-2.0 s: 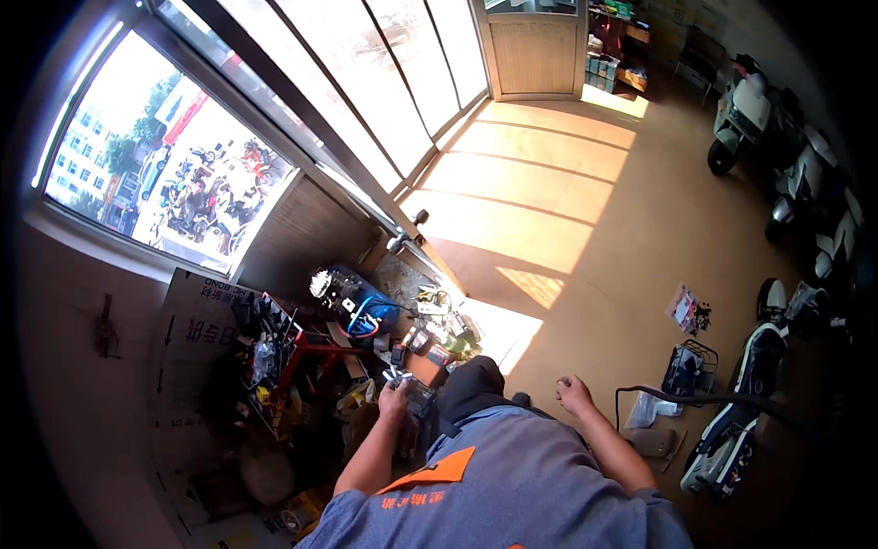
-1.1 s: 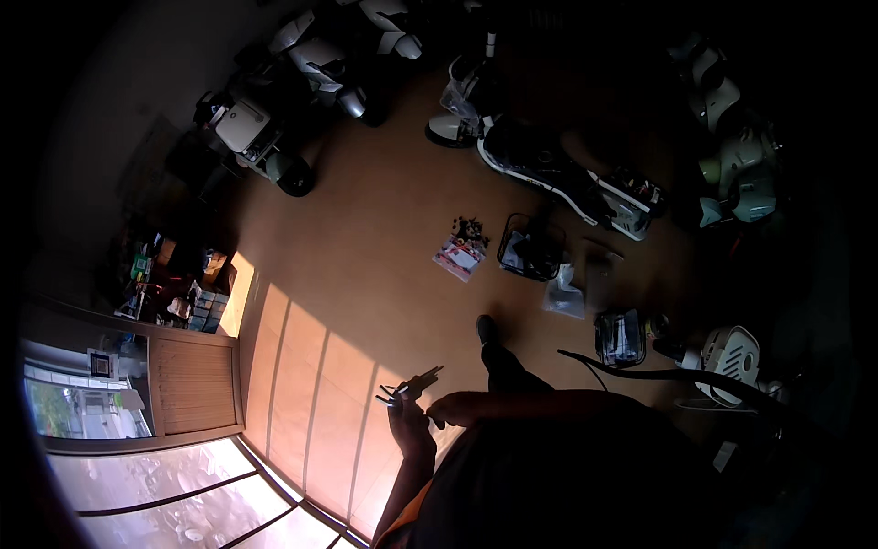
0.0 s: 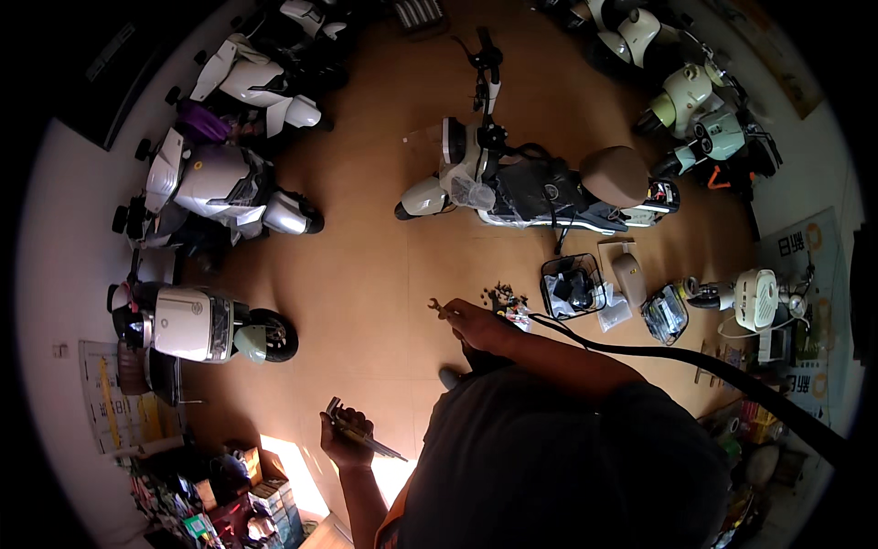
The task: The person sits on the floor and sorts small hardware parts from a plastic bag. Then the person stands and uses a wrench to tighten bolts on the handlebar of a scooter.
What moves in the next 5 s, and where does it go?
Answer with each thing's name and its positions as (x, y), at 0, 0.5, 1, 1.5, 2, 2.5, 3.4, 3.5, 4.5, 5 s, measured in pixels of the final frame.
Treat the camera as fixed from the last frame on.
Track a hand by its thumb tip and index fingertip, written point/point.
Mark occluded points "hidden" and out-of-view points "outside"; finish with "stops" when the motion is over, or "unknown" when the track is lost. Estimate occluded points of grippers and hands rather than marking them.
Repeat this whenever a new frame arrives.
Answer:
hex key set in yellow holder: (357, 432) (310, 299) (328, 153) (421, 38) (461, 40) (470, 45) stops
small open-end wrench: (442, 309) (481, 153) (493, 140) (494, 142) (485, 142) (486, 141) hidden hidden (495, 150) (491, 151)
left hand: (320, 413)/(341, 410) (289, 278)/(299, 281) (326, 130)/(331, 136) (439, 20)/(446, 30) (486, 24)/(486, 33) (497, 34)/(494, 39) stops
right hand: (448, 314)/(444, 321) (489, 154)/(483, 157) (491, 143)/(483, 142) (489, 142)/(485, 141) (481, 138)/(479, 134) (483, 139)/(479, 139) (484, 140)/(480, 137) (483, 139)/(480, 136) (491, 149)/(486, 150) (486, 148)/(482, 147)

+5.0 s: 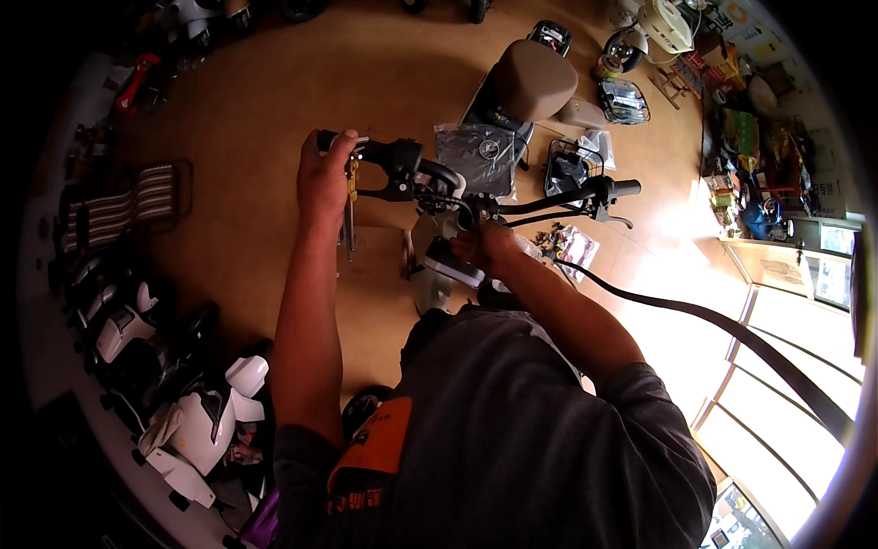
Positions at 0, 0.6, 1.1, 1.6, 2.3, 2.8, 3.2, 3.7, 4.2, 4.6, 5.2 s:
hex key set in yellow holder: (351, 189) (356, 187) (377, 324) (392, 346) (379, 348) (378, 344) (378, 345) (382, 347) (385, 348) stops
small open-end wrench: (480, 220) (486, 199) hidden hidden (491, 205) (486, 206) (482, 205) stops
left hand: (355, 130)/(348, 138) (353, 128)/(349, 133) (366, 290)/(364, 277) (381, 324)/(386, 318) (363, 315)/(377, 308) (364, 310)/(378, 305) (366, 312)/(380, 306) (369, 313)/(383, 309) (371, 314)/(386, 310) stops
right hand: (475, 225)/(465, 226) (489, 209)/(499, 204) (490, 215)/(492, 206) (490, 212)/(496, 202) (484, 214)/(493, 205) stops

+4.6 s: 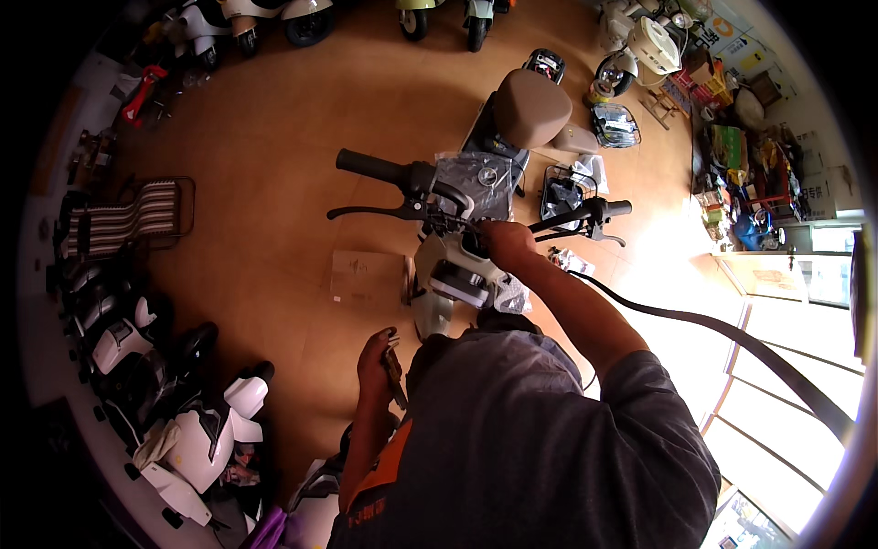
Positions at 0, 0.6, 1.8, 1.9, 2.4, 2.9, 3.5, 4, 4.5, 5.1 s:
right hand: (485, 240)/(485, 231) (482, 238)/(484, 228) (487, 235)/(491, 227) (488, 236)/(489, 226) (486, 235)/(492, 226) (489, 237)/(493, 227) (485, 234)/(491, 222) (491, 239)/(495, 226) (488, 238)/(490, 227) (493, 224)/(499, 216)

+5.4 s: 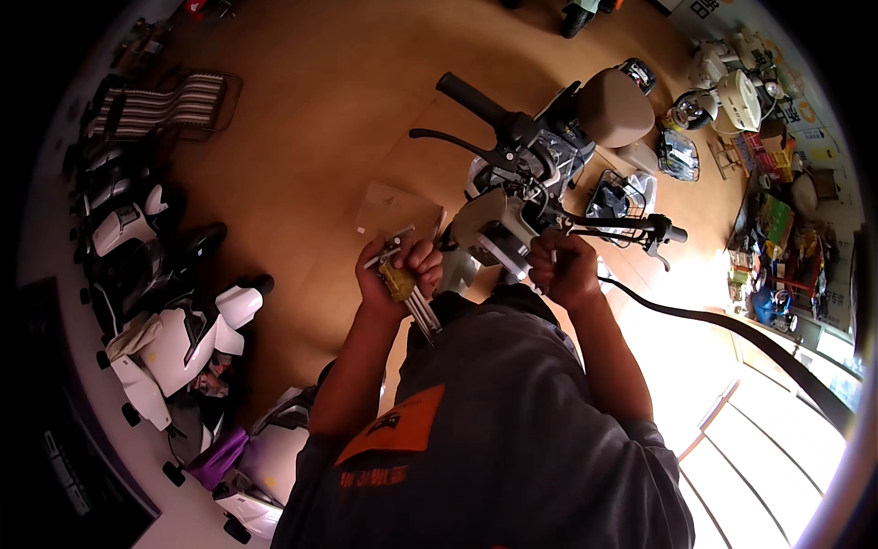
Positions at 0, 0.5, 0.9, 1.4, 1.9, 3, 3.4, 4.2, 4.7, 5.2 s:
hex key set in yellow holder: (402, 284) (409, 287) (397, 282) (376, 304) (380, 309) (386, 309) (390, 308) (389, 308) (386, 306) (383, 302)
small open-end wrench: (553, 258) (458, 266) (538, 218) (553, 210) (542, 200) hidden hidden hidden hidden hidden
left hand: (380, 234)/(394, 267) (387, 231)/(408, 268) (371, 236)/(393, 256) (350, 264)/(367, 270) (358, 271)/(372, 284) (366, 271)/(382, 281) (371, 269)/(386, 281) (368, 269)/(388, 276) stops
right hand: (559, 238)/(555, 243) (449, 272)/(452, 252) (520, 232)/(526, 225) (544, 211)/(554, 209) (539, 213)/(544, 201) (539, 215)/(546, 208) (543, 218)/(546, 210) (537, 215)/(541, 205) stops

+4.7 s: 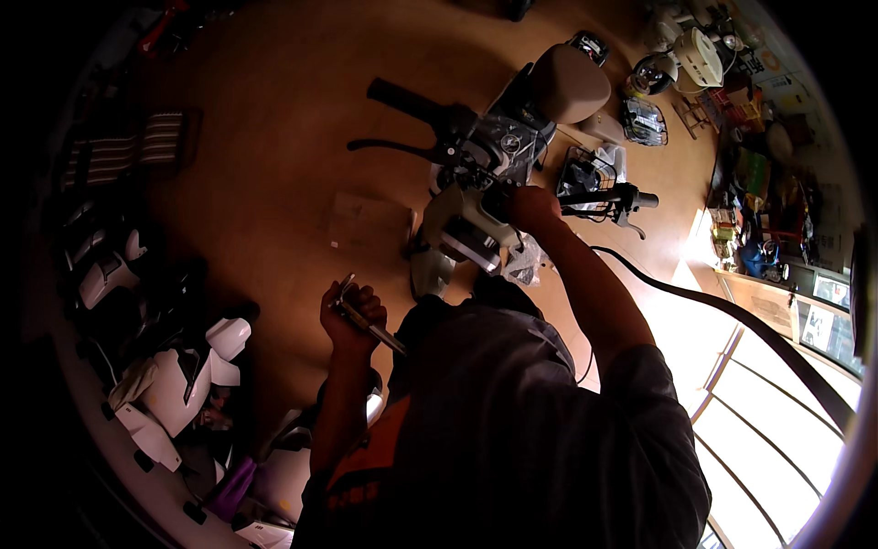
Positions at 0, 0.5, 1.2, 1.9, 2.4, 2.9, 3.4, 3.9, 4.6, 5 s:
hex key set in yellow holder: (358, 317) (355, 313) (357, 308) (365, 291) (375, 306) (428, 335) (491, 363) (541, 361) (570, 350) (521, 351)
small open-end wrench: hidden hidden hidden (481, 252) (475, 284) (545, 318) (566, 327) (597, 332) (606, 355) (577, 343)
single silver hex key: hidden hidden hidden hidden hidden hidden hidden hidden (592, 351) (617, 339)
left hand: (334, 282)/(352, 291) (330, 279)/(350, 286) (335, 272)/(350, 282) (338, 276)/(359, 248) (358, 287)/(376, 272) (419, 306)/(436, 305) (491, 337)/(497, 334) (540, 355)/(544, 330) (571, 365)/(575, 343) (522, 363)/(526, 339)
right hand: (503, 206)/(505, 194) (501, 201)/(507, 192) (504, 207)/(508, 195) (490, 243)/(462, 228) (461, 297)/(452, 288) (529, 332)/(530, 326) (563, 318)/(563, 313) (597, 320)/(589, 310) (599, 359)/(603, 347) (614, 347)/(623, 332)

